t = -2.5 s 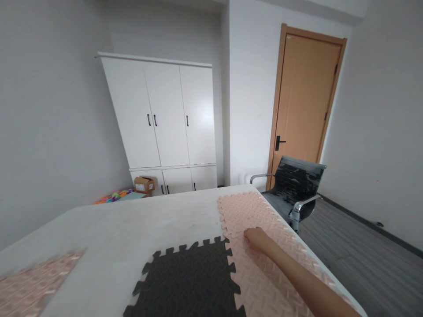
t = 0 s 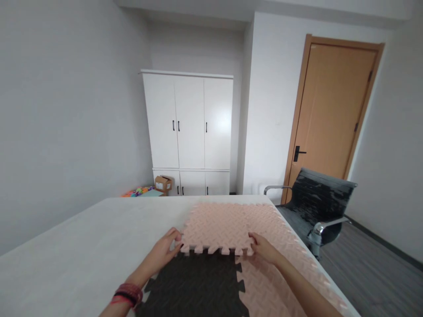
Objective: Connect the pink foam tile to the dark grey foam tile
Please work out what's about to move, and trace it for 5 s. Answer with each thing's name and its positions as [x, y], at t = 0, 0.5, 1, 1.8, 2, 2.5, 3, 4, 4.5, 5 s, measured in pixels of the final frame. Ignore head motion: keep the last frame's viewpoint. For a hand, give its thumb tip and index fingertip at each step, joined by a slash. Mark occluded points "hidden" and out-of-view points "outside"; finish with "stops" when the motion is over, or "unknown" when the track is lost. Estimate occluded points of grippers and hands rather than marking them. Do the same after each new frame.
pink foam tile: [217, 228] [206, 226] stops
left hand: [182, 242]/[180, 246] [173, 244]/[172, 246] [174, 245]/[172, 246] [187, 260]/[195, 251] [192, 261]/[200, 249] [200, 263]/[202, 253] [235, 241]/[237, 235] [236, 222]/[235, 218] [236, 215]/[235, 213] [235, 210]/[234, 206]
right hand: [254, 245]/[247, 235] [239, 240]/[235, 235] [234, 246]/[233, 236] [231, 248]/[227, 242] [216, 262]/[212, 251] [228, 254]/[221, 245] [242, 249]/[233, 244] [243, 248]/[233, 240] [241, 246]/[232, 239] [239, 247]/[231, 239]

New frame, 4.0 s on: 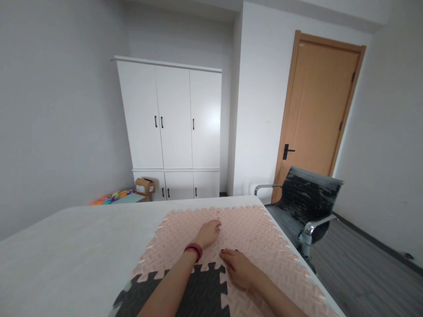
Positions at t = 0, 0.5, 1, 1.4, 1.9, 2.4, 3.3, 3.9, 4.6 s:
left hand: [222, 232]/[221, 227] [223, 224]/[221, 220] [222, 217]/[221, 212] [223, 218]/[222, 211] [221, 252]/[224, 244] [179, 239]/[177, 232] [168, 246]/[161, 247] [166, 243]/[157, 244] outside/[223, 287]
right hand: [229, 267]/[217, 257] [227, 264]/[216, 256] [224, 265]/[216, 255] [228, 269]/[218, 256] [266, 260]/[257, 242] [294, 247]/[288, 239] [287, 247]/[281, 238] [288, 248]/[280, 239] [238, 296]/[231, 276]

